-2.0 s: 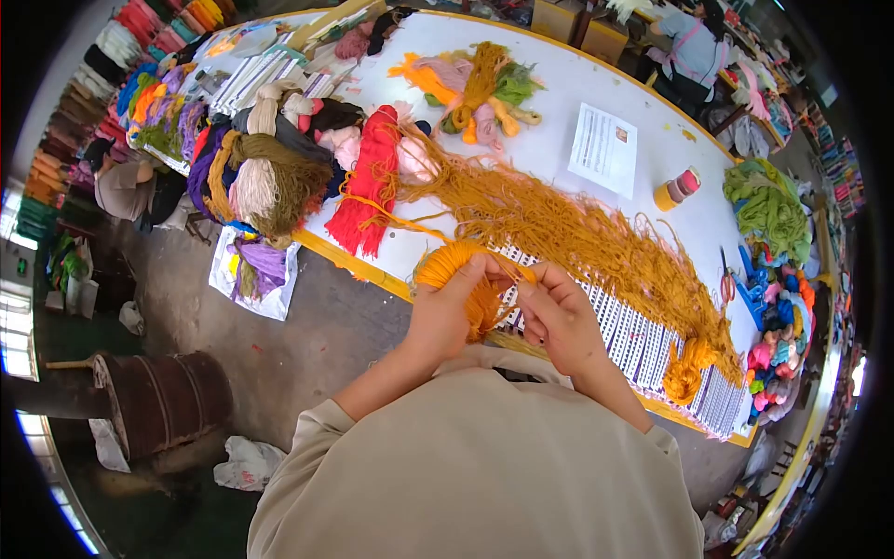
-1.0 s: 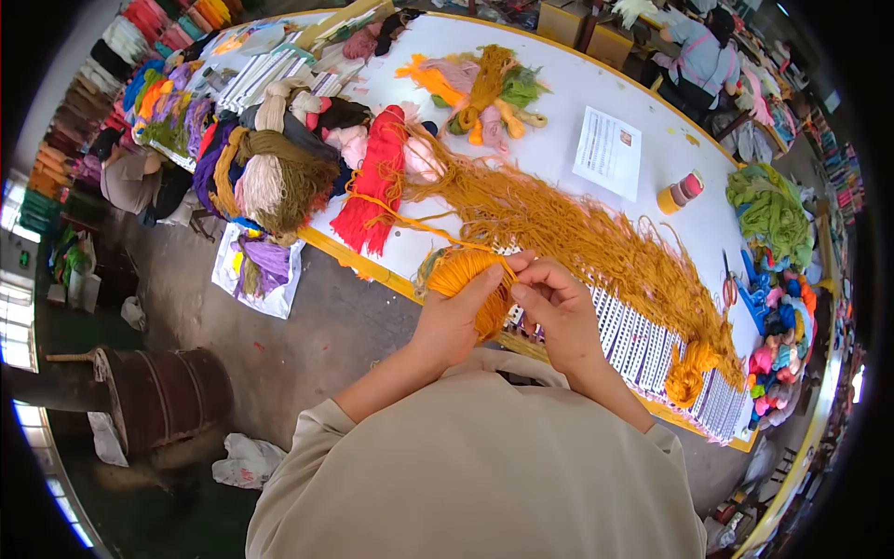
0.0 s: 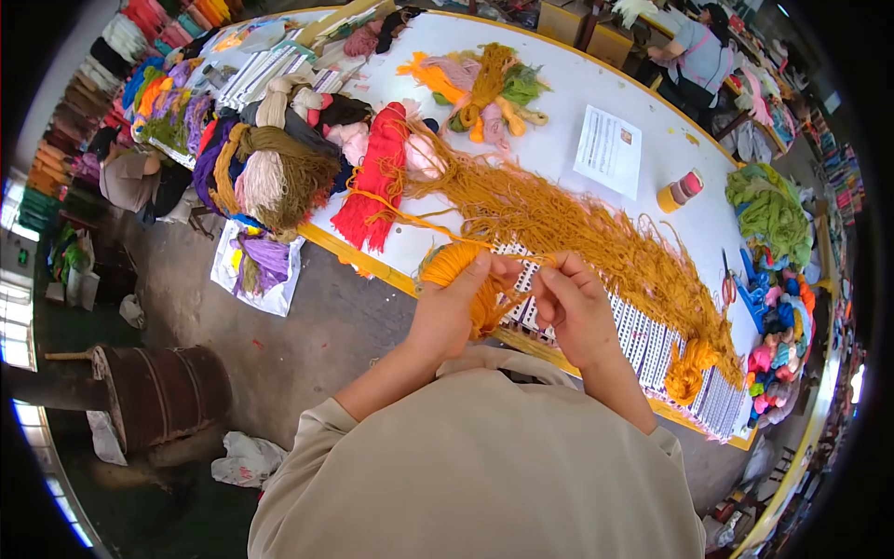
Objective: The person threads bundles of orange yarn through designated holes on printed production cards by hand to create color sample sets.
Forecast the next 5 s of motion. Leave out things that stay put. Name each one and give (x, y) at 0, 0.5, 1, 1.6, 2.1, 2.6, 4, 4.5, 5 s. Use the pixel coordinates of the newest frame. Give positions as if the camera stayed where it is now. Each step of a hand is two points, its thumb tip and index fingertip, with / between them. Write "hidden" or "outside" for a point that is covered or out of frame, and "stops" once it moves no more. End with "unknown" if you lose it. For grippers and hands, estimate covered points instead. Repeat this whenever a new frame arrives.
orange yarn bundle: (462, 279) (471, 287) (476, 288) (480, 289) (443, 282) (370, 279) (361, 284) (359, 290) (363, 281)
left hand: (483, 256)/(503, 264) (475, 255)/(523, 260) (493, 268)/(524, 261) (513, 282)/(524, 270) (472, 276)/(485, 259) (390, 275)/(405, 262) (366, 264)/(391, 272) (350, 259)/(401, 261) (362, 266)/(406, 256)
right hand: (547, 268)/(542, 271) (527, 293)/(530, 275) (526, 298)/(527, 291) (529, 298)/(529, 294) (497, 293)/(499, 288) (407, 287)/(413, 284) (443, 271)/(442, 276) (413, 295)/(419, 281) (399, 288)/(400, 284)

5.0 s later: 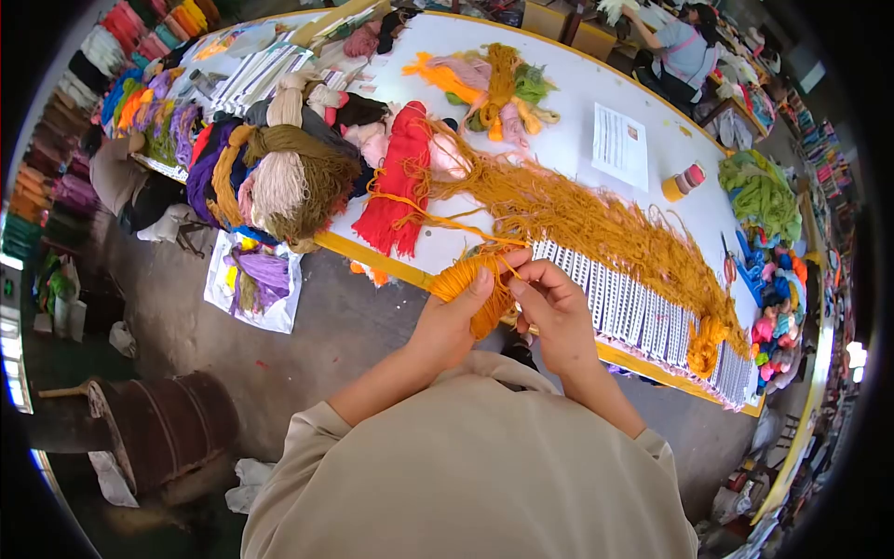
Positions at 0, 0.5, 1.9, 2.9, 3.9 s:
orange yarn bundle: (474, 285) (467, 275) (468, 264) stops
left hand: (485, 267)/(518, 255) (482, 258)/(514, 252) (492, 254)/(503, 242) (489, 252)/(515, 242) (449, 225)/(510, 227)
right hand: (513, 288)/(512, 285) (510, 282)/(511, 280) (506, 278)/(508, 267) (512, 265)/(511, 267) (508, 303)/(505, 305)

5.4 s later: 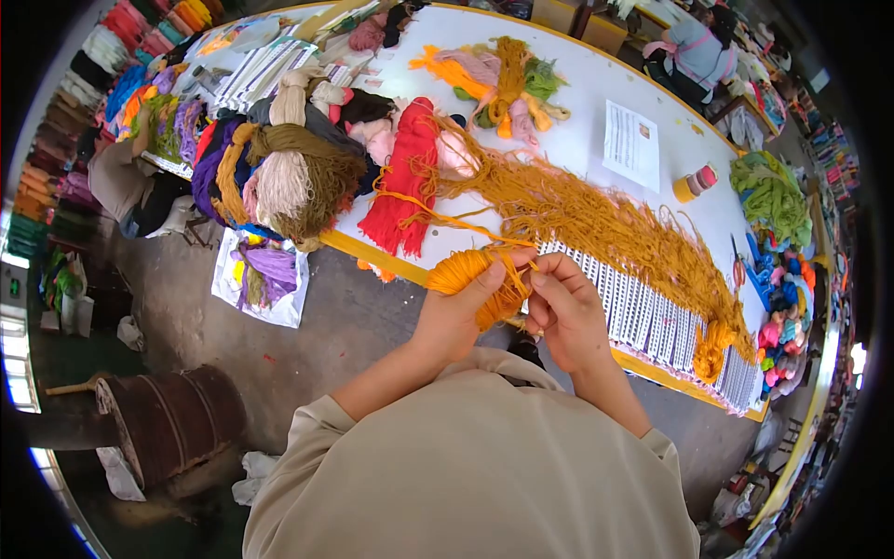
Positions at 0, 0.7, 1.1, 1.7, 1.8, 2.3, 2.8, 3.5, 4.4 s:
left hand: (501, 268)/(521, 254) (502, 274)/(517, 259) (486, 260)/(516, 252) (495, 264)/(514, 257) (485, 261)/(505, 264) (448, 245)/(509, 254) (485, 264)/(517, 255) (482, 266)/(505, 262) (467, 255)/(512, 258)
right hand: (538, 276)/(535, 274) (515, 282)/(509, 270) (532, 273)/(528, 270) (529, 276)/(529, 276) (535, 272)/(534, 275) (512, 295)/(511, 284) (510, 291)/(511, 285) (524, 276)/(523, 276) (509, 287)/(508, 284)

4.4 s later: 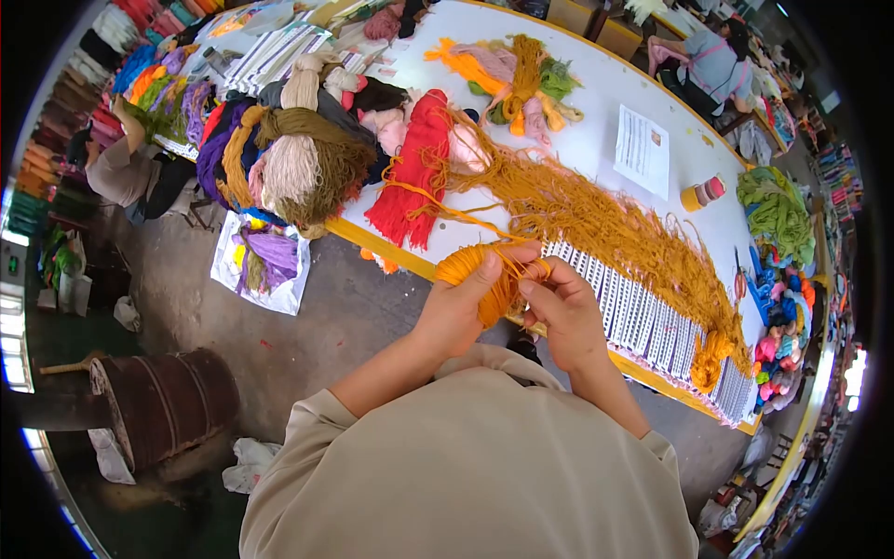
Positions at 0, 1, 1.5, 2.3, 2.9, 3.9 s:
left hand: (485, 249)/(529, 256) (477, 251)/(505, 257) (478, 254)/(525, 246) (493, 252)/(533, 246) (500, 254)/(514, 244) (491, 257)/(514, 249)
right hand: (524, 285)/(523, 281) (538, 275)/(535, 276) (513, 283)/(515, 267) (525, 282)/(526, 278) (529, 267)/(530, 267) (511, 272)/(507, 257)

